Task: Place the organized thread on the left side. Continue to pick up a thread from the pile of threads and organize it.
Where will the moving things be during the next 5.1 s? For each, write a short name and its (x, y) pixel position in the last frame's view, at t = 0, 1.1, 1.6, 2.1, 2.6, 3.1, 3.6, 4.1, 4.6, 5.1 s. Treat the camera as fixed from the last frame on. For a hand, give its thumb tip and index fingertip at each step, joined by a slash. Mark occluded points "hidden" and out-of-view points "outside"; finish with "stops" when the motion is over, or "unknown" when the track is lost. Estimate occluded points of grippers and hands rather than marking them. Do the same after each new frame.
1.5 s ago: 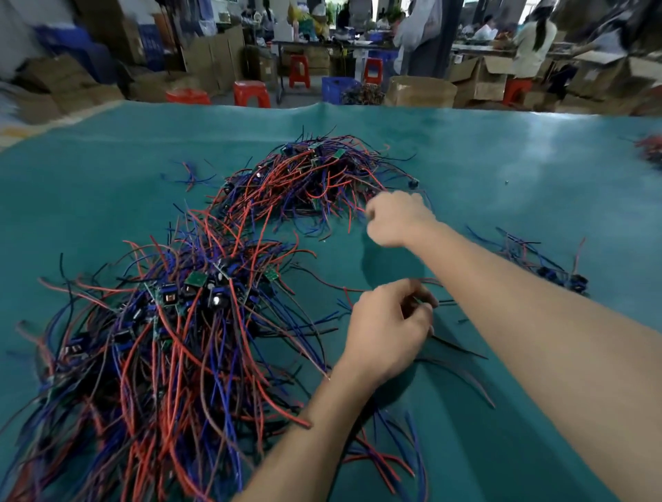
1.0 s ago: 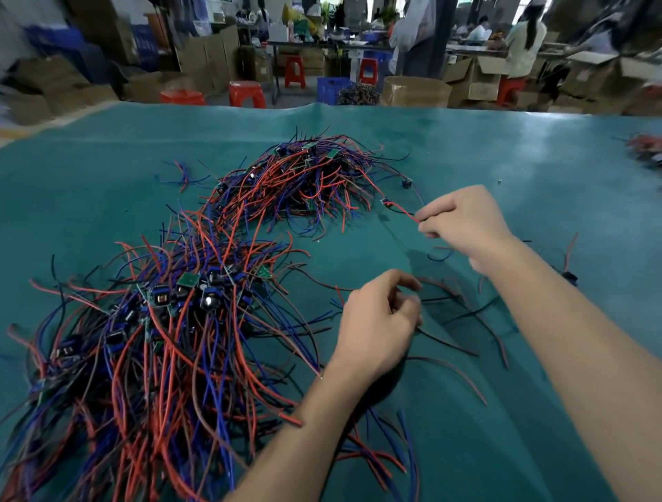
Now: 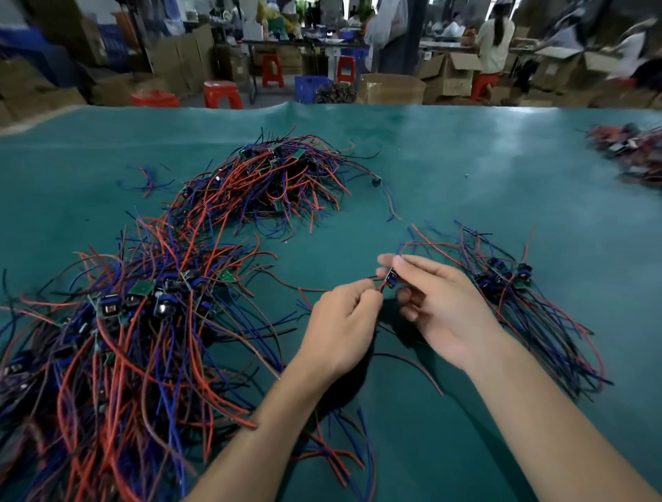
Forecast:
small circuit board with colored wires: (391, 277) (380, 273) (533, 218) hidden hidden hidden hidden hidden hidden hidden
small circuit board with colored wires: hidden hidden hidden hidden hidden (341, 263) (374, 285) (396, 286) (408, 281) (412, 287)
left hand: (374, 295)/(367, 312) (368, 278)/(372, 299) (386, 293)/(382, 310) (371, 310)/(371, 304) (376, 293)/(373, 312) (354, 263)/(367, 282) (369, 294)/(372, 265) (382, 293)/(384, 299) (378, 296)/(389, 277) (388, 269)/(401, 301)
right hand: (390, 263)/(379, 264) (413, 249)/(405, 271) (552, 198)/(545, 213) (185, 202)/(225, 222) (314, 234)/(325, 239) (401, 288)/(392, 303) (411, 328)/(411, 351) (430, 263)/(440, 258) (415, 275)/(415, 255) (412, 268)/(441, 220)

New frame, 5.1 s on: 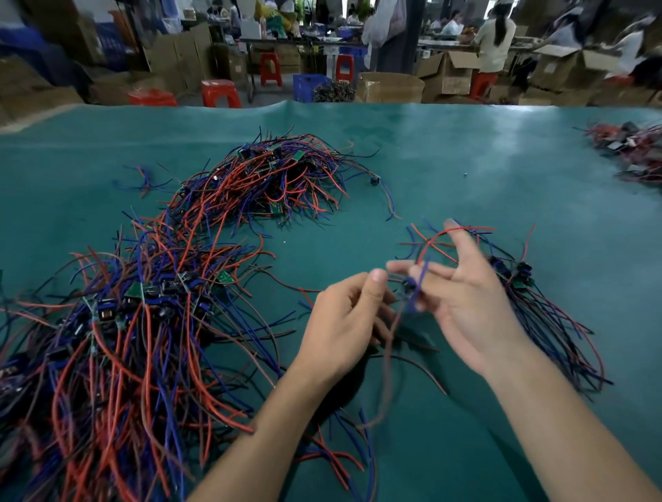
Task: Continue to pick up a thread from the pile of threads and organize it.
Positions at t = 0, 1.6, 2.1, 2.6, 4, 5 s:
small circuit board with colored wires: (411, 287) (384, 274) (479, 186) hidden hidden hidden
small circuit board with colored wires: hidden hidden hidden hidden (337, 245) (363, 276)
left hand: (386, 269)/(400, 301) (380, 288)/(388, 298) (388, 290)/(391, 299) (375, 316)/(372, 318) (356, 287)/(366, 292) (351, 278)/(363, 286)
right hand: (411, 268)/(440, 219) (383, 282)/(379, 271) (475, 184)/(482, 182) (189, 195)/(213, 205) (384, 303)/(385, 303) (375, 279)/(366, 282)

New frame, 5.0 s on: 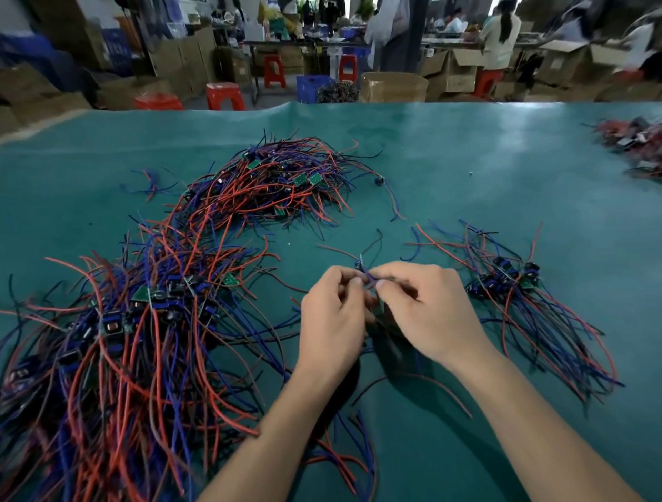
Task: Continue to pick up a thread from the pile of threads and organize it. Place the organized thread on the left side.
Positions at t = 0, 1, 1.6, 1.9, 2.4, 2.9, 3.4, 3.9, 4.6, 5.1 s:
small circuit board with colored wires: (367, 277) (386, 283) (386, 278) (372, 267) (592, 217) hidden hidden hidden hidden hidden
small circuit board with colored wires: hidden hidden hidden hidden hidden hidden (316, 184) (327, 209) (328, 230) (374, 268)
left hand: (356, 279)/(368, 287) (398, 289)/(391, 305) (374, 287)/(382, 305) (361, 284)/(370, 301) (375, 290)/(384, 305) (379, 291)/(383, 305) (375, 290)/(381, 294) (365, 279)/(368, 276) (344, 260)/(361, 276) (377, 300)/(381, 301)
right hand: (380, 280)/(371, 283) (381, 268)/(384, 275) (503, 227)/(490, 244) (366, 274)/(367, 286) (584, 187)/(577, 213) (324, 228)/(319, 224) (356, 218)/(357, 221) (337, 238)/(329, 233) (417, 253)/(405, 267) (396, 271)/(391, 270)

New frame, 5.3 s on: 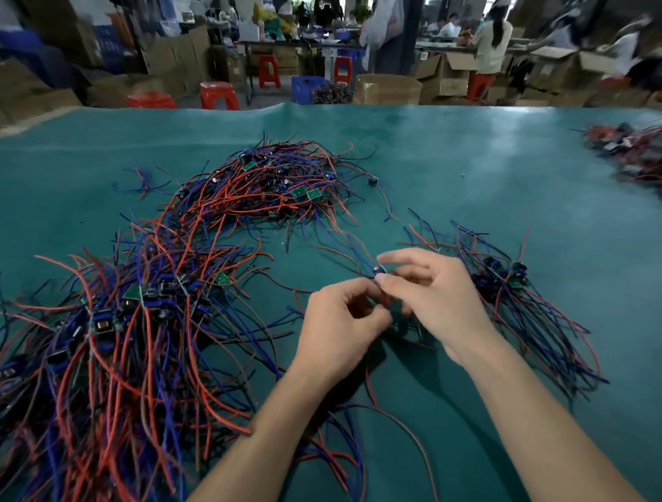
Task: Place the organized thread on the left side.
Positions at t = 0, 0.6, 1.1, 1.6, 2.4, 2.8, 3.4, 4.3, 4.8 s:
small circuit board with colored wires: (379, 272) (379, 279) (366, 285) (376, 287) (380, 281) (398, 256) (561, 230) hidden hidden
left hand: (384, 310)/(386, 311) (371, 274)/(380, 283) (355, 277)/(362, 291) (379, 299)/(383, 277) (365, 290)/(378, 289) (371, 284)/(378, 301) (375, 287)/(380, 301) (369, 286)/(378, 295) (358, 274)/(367, 275)
right hand: (376, 279)/(375, 264) (383, 279)/(372, 270) (369, 301)/(371, 281) (377, 280)/(376, 275) (499, 241)/(504, 238) (387, 260)/(390, 270) (545, 205)/(542, 208) (324, 235)/(321, 232) (400, 187)/(387, 191)

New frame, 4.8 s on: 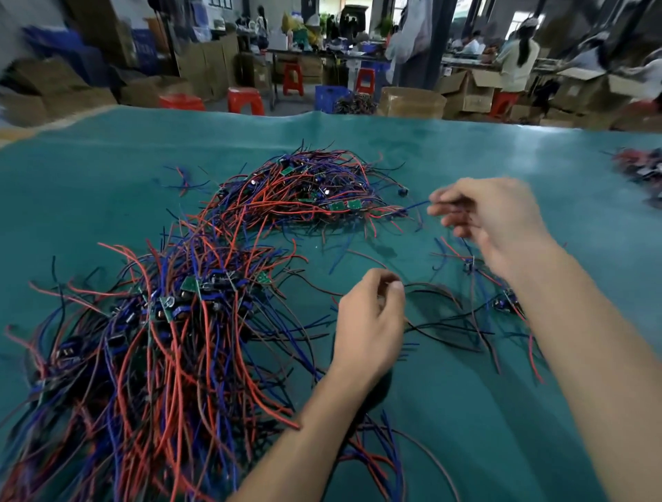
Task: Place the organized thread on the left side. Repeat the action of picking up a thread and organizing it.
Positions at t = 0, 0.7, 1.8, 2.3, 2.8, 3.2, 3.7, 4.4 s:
small circuit board with colored wires: (395, 212) (400, 284) (422, 285) (434, 296) (419, 279) (599, 177) (137, 311) (137, 311)
small circuit board with colored wires: hidden (415, 258) (415, 258) (415, 258) (415, 258) (415, 258) (425, 259) (440, 260)
left hand: (397, 282)/(404, 284) (384, 297)/(397, 284) (410, 294)/(418, 314) (418, 300)/(423, 323) (406, 288)/(415, 309) (408, 294)/(415, 312) (413, 303)/(416, 310) (404, 289)/(412, 295)
right hand: (442, 200)/(430, 203) (414, 291)/(417, 308) (428, 275)/(425, 273) (552, 245)/(553, 253) (422, 268)/(418, 277) (598, 159)/(586, 183) (335, 216)/(334, 221) (437, 244)/(430, 245)

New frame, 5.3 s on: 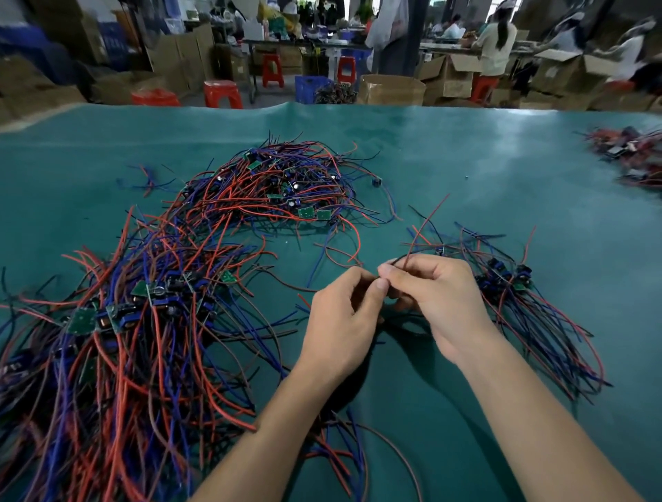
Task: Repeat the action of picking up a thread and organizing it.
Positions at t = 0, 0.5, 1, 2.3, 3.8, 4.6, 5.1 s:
small circuit board with colored wires: (387, 275) (521, 269) hidden hidden hidden hidden hidden
small circuit board with colored wires: hidden hidden (360, 284) (369, 272) (362, 274) (367, 270) (385, 277)
left hand: (382, 278)/(383, 293) (363, 282)/(368, 279) (348, 299)/(335, 283) (356, 280)/(366, 277) (362, 281)/(365, 270) (368, 280)/(373, 274) (372, 289)/(380, 283)
right hand: (380, 269)/(380, 277) (522, 239)/(530, 231) (366, 289)/(363, 262) (389, 293)/(386, 289) (374, 283)/(371, 265) (380, 265)/(382, 265) (400, 259)/(402, 260)

